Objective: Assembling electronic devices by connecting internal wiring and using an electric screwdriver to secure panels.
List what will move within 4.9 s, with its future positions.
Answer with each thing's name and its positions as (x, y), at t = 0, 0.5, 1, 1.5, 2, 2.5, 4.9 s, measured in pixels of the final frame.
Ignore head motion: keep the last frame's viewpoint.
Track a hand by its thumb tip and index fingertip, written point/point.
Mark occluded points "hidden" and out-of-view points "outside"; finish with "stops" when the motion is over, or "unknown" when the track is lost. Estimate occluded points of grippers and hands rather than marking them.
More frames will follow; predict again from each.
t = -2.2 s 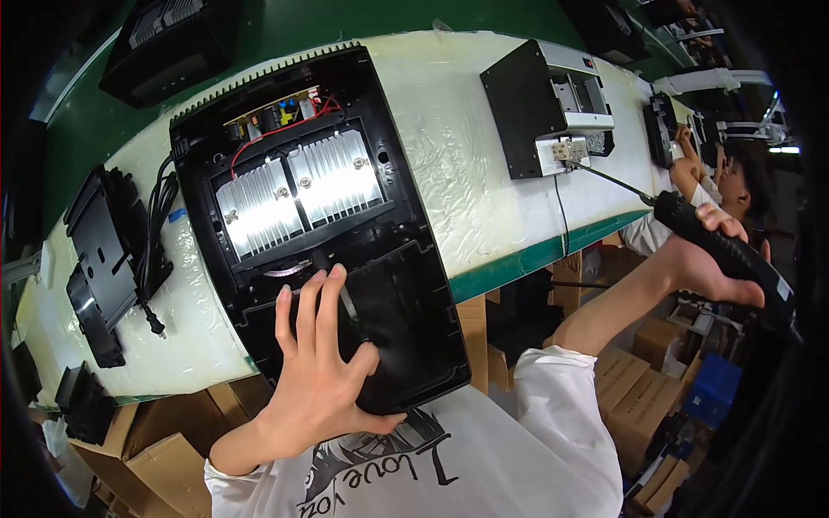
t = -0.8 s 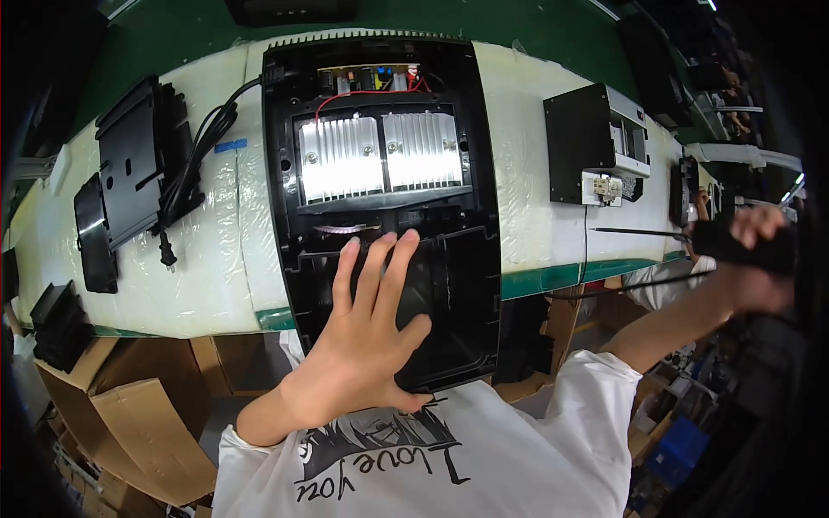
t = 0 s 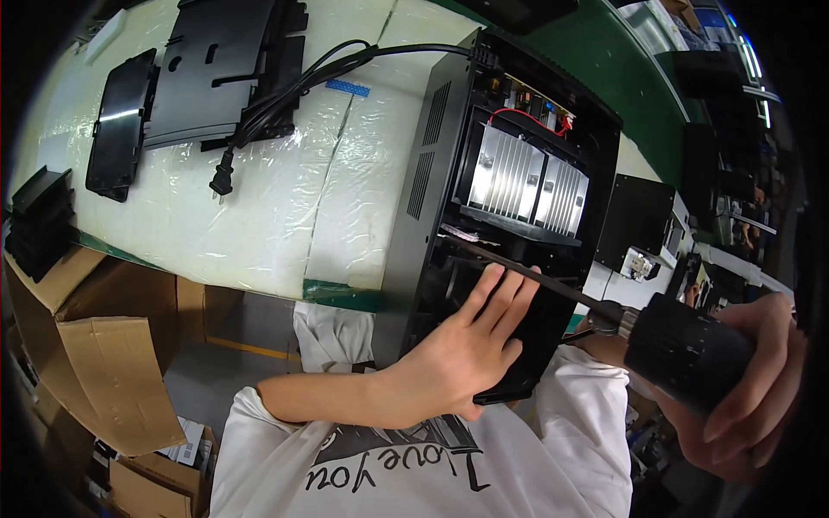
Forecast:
black device housing with silver heat sinks: (503, 233) (504, 233) (502, 234) (493, 221) (496, 218) (520, 209) (537, 203)
black electric screwdriver: (693, 356) (608, 317) (569, 331) (498, 368) (581, 366) (704, 405) (670, 417)
left hand: (472, 404)/(498, 342) (482, 404)/(492, 343) (496, 403)/(512, 326) (479, 406)/(536, 313) (480, 402)/(530, 319) (501, 368)/(520, 300) (475, 341)/(506, 320)
right hand: (701, 488)/(732, 452) (669, 415)/(652, 355) (594, 483)/(619, 411) (546, 473)/(482, 438) outside/(708, 470) (674, 511)/(734, 458) (685, 477)/(709, 439)

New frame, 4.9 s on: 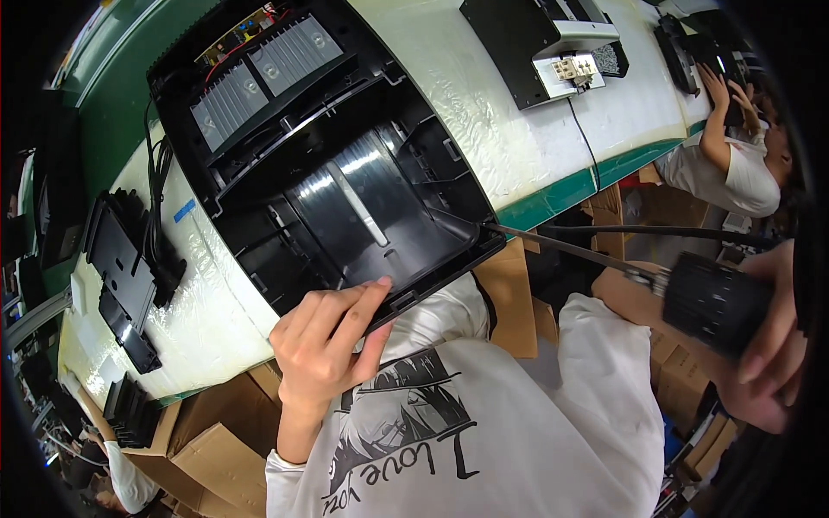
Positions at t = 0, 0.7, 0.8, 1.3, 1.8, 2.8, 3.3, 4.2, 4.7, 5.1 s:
black device housing with silver heat sinks: (317, 153) (317, 151) (320, 153) (324, 152) (325, 153) (321, 150) (320, 146) (328, 145) (340, 137) (338, 136)
black electric screwdriver: (725, 308) (624, 278) (627, 281) (624, 283) (627, 290) (685, 288) (760, 183) (676, 14) (786, 353) (719, 440)
left hand: (381, 317)/(381, 283) (383, 316)/(381, 284) (384, 316)/(382, 284) (381, 318)/(383, 282) (382, 318)/(385, 283) (380, 326)/(376, 296) (376, 327)/(360, 300) (383, 319)/(347, 310) (392, 322)/(352, 299) (396, 321)/(355, 299)

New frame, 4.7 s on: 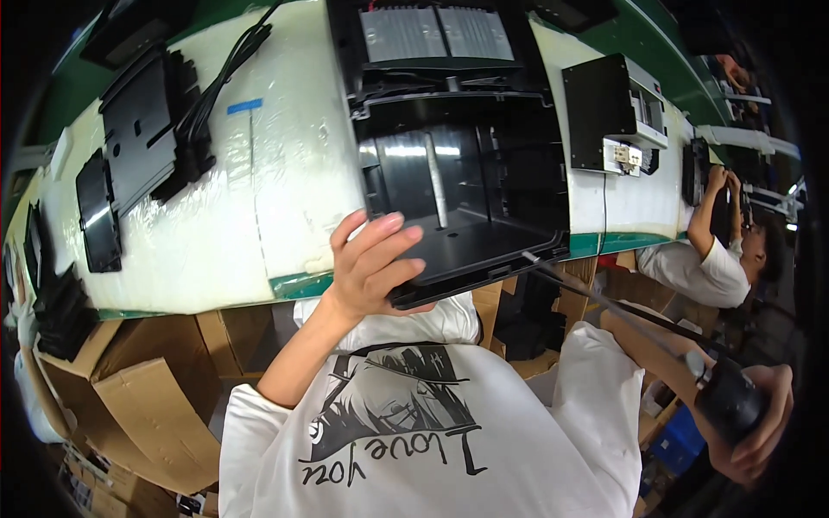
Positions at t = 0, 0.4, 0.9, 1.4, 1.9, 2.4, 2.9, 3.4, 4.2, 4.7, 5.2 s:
black device housing with silver heat sinks: (451, 119) (450, 117) (454, 115) (453, 119) (467, 121) (456, 109) (445, 113) (445, 113) (538, 6) hidden hidden
black electric screwdriver: (732, 401) (693, 426) (576, 405) (536, 386) (428, 424) (431, 422) (733, 288) (639, 214) (626, 195) stops
bundled black power cord: (218, 84) (218, 84) (218, 84) (218, 84) (218, 84) (218, 84) (218, 84) (277, 86) hidden hidden hidden
left hand: (438, 298)/(414, 263) (446, 298)/(423, 262) (450, 299)/(424, 264) (445, 297)/(424, 264) (453, 288)/(437, 274) (459, 288)/(436, 263) (330, 214)/(312, 177) (273, 104)/(274, 71) (435, 102)/(452, 83) (387, 16)/(417, 9) (342, 80)/(350, 59)

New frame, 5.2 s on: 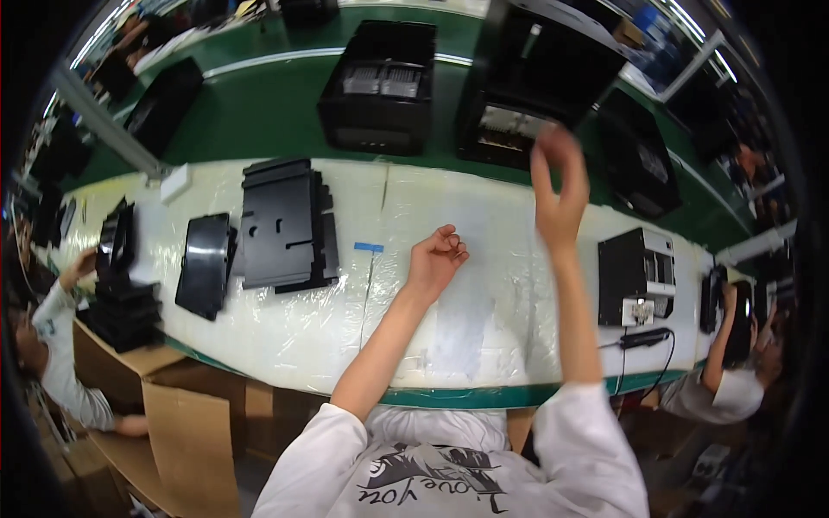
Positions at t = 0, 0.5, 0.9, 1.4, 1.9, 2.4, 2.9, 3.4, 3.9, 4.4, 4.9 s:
right hand: (537, 156)/(543, 137) (484, 256)/(477, 249) stops

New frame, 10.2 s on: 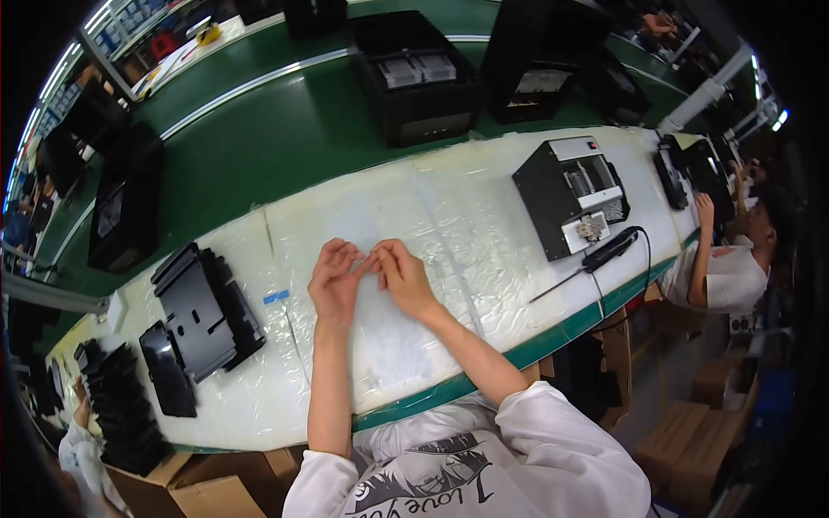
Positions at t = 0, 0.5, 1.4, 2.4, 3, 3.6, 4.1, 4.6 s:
left hand: (339, 267)/(342, 241) (343, 266)/(343, 238) (375, 262)/(363, 237) (373, 266)/(366, 236) stops
right hand: (384, 251)/(376, 253) (383, 249)/(375, 252) (381, 258)/(380, 256) (379, 264)/(382, 256) (379, 265)/(381, 259) (374, 271)/(378, 264) stops

